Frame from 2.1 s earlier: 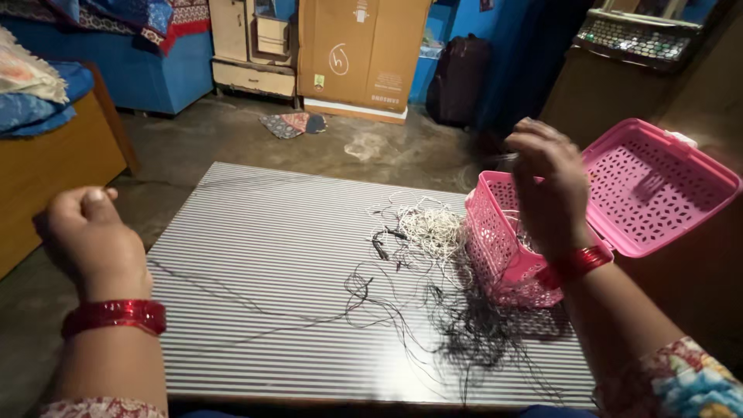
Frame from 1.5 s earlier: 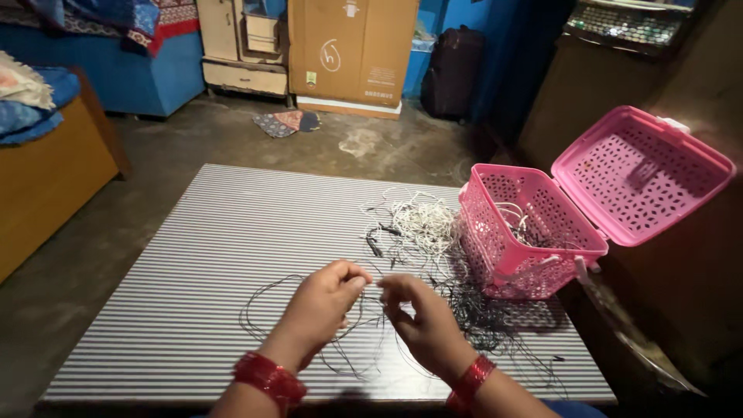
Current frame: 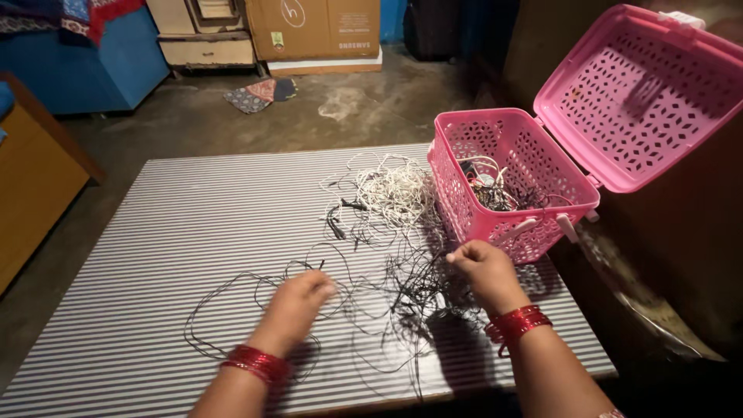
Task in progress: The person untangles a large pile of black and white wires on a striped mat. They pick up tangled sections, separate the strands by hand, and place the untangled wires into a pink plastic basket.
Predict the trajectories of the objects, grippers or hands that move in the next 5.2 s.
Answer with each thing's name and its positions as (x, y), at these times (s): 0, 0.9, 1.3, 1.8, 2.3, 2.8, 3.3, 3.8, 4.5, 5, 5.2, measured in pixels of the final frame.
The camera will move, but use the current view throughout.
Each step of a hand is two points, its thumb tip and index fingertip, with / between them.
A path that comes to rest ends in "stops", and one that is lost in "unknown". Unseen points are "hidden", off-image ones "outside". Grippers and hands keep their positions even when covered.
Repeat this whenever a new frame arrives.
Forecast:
tangled black wires: (416, 290) (365, 313) (342, 315) (394, 268) (400, 260) (332, 272) (299, 323) (284, 311) (368, 281) (420, 266) (380, 265)
left hand: (334, 288)/(332, 288) (246, 252)/(245, 258) (256, 259)/(258, 265) (185, 244)/(187, 247) (88, 218)/(91, 224) (24, 256)/(24, 262) (133, 245)/(132, 229) (258, 352)/(259, 351) (189, 313)/(190, 299) (209, 287)/(204, 269) (316, 298)/(310, 261)
right hand: (449, 257)/(455, 264) (487, 277)/(488, 252) (371, 327)/(359, 296) (459, 251)/(451, 243) (535, 230)/(539, 227) (633, 243)/(628, 227) (422, 274)/(414, 263) (327, 292)/(332, 288) (493, 195)/(488, 203) (462, 201)/(462, 193) (442, 187)/(436, 175)

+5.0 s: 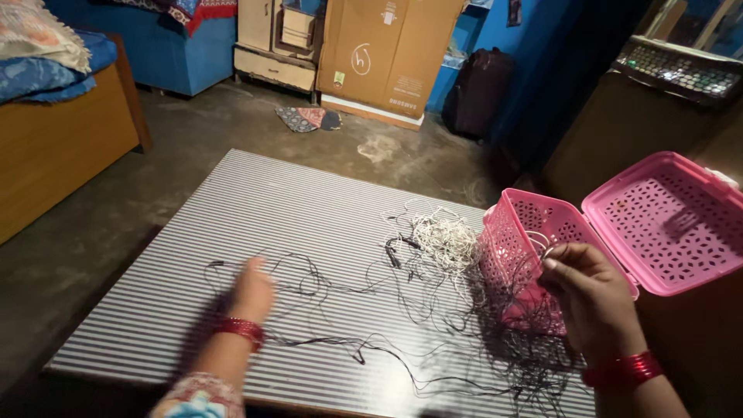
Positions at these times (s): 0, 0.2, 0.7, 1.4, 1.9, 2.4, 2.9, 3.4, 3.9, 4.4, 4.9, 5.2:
tangled black wires: (488, 308) (489, 295) (487, 310) (373, 338) (376, 341) (380, 325) (377, 340) (378, 338) (392, 358) (387, 355) stops
left hand: (265, 277)/(264, 259) (375, 313)/(376, 278) (379, 309)/(378, 312) (383, 287)/(387, 290) (379, 287)/(376, 289) (382, 273)/(383, 272) (401, 292)/(403, 294) (399, 266)/(400, 273) (369, 288)/(372, 287) (355, 283)/(359, 284) (346, 284)/(352, 274) (341, 279)/(352, 267)
right hand: (552, 262)/(552, 256) (563, 247)/(561, 237) (607, 267)/(605, 259) (408, 315)/(409, 280) (390, 352)/(389, 344) (417, 317)/(419, 307) (414, 325)/(419, 310) (411, 307)/(420, 274) (439, 297)/(435, 305) (460, 286)/(456, 302) (459, 277)/(447, 282) (440, 288)/(443, 255)

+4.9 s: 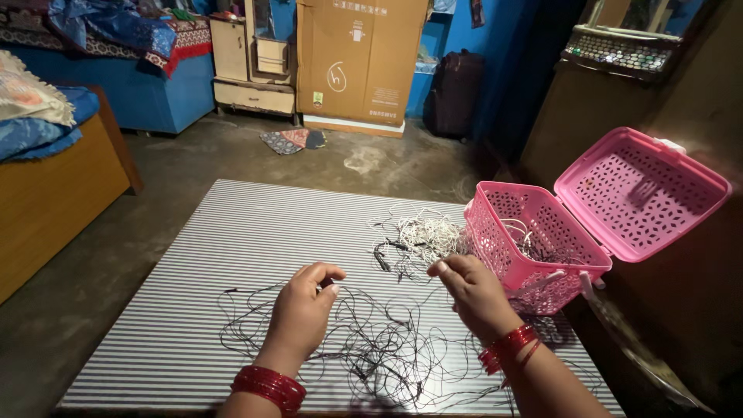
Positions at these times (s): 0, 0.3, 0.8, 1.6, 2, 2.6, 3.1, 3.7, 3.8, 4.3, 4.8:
tangled black wires: (381, 351) (376, 347) (372, 346) (397, 325) (404, 322) (438, 357) (418, 356) (418, 350) (418, 350) (438, 343) (447, 339)
left hand: (335, 288)/(339, 277) (329, 283)/(338, 271) (316, 292)/(326, 282) (259, 286)/(257, 286) (248, 303)/(245, 307) (368, 287)/(371, 296) (370, 327)/(373, 312) (315, 338)/(324, 330) (314, 342)/(321, 331) (300, 327)/(298, 332) (272, 257)/(272, 254)
right hand: (441, 267)/(431, 273) (425, 279)/(424, 249) (424, 296)/(424, 295) (562, 224)/(558, 228) (611, 228)/(611, 239) (441, 319)/(411, 286) (408, 276)/(407, 294) (429, 264)/(428, 279) (428, 264)/(428, 279) (467, 238)/(462, 251) (491, 272)/(492, 284)

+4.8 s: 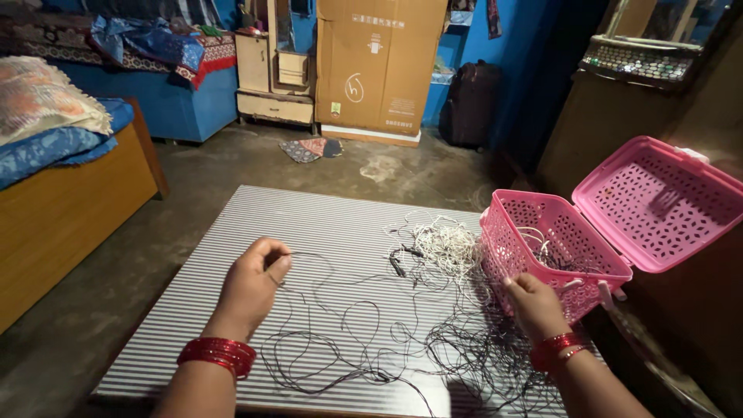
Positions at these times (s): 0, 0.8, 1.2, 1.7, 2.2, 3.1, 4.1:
tangled black wires: (459, 346) (473, 345) (474, 346) (470, 351) (450, 346) (427, 349) (421, 335)
left hand: (289, 259)/(289, 256) (172, 242)/(199, 248) (167, 250)/(169, 250) (263, 323)/(264, 298) (263, 347)/(264, 345) (278, 299)/(279, 296) (200, 269)/(194, 259)
right hand: (505, 281)/(506, 293) (580, 277)/(569, 284) (595, 281)/(584, 283) (511, 253)/(503, 262) (444, 300)/(443, 293) (372, 338)/(372, 308) (412, 294)/(413, 299)

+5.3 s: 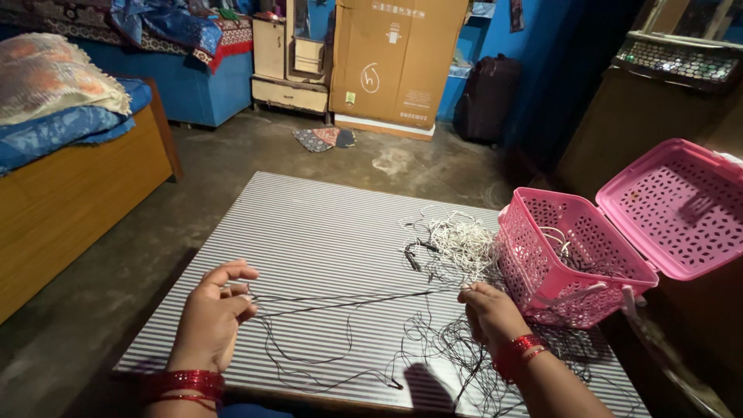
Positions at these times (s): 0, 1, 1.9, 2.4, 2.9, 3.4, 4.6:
tangled black wires: (447, 339) (459, 344) (448, 357) (446, 330) (414, 314) (419, 322) (403, 335)
left hand: (249, 296)/(253, 269) (163, 311)/(151, 301) (391, 333)/(391, 305) (347, 269)/(350, 275) (252, 233)/(260, 238) (254, 256)/(257, 257) (377, 247)/(388, 248)
right hand: (462, 293)/(466, 300) (481, 292)/(480, 304) (394, 307)/(391, 314) (439, 356)/(429, 329) (517, 306)/(520, 305) (511, 288)/(504, 280) (419, 367)/(417, 336)

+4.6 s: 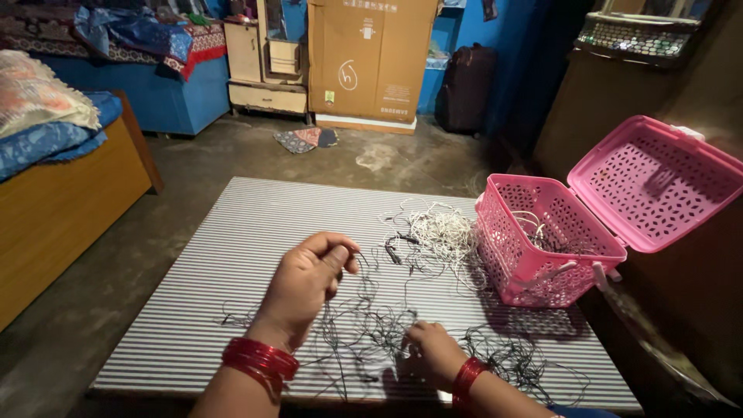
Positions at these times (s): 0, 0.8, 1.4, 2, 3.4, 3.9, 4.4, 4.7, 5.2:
tangled black wires: (383, 334) (338, 326) (305, 335) (319, 328) (326, 335) (323, 331) (333, 328) (330, 331) (407, 325)
left hand: (345, 250)/(356, 251) (221, 285)/(225, 280) (385, 289)/(390, 302) (195, 212)/(220, 216) (314, 344)/(314, 343) (296, 326)/(293, 322) (307, 311)/(324, 302) (374, 323)/(381, 319) (415, 315)/(414, 311)
right hand: (405, 365)/(402, 334) (533, 280)/(519, 286) (410, 261)/(403, 244) (508, 306)/(505, 301) (426, 359)/(430, 328) (504, 316)/(512, 317) (472, 315)/(478, 325) (422, 325)/(422, 328) (423, 327)/(422, 311)

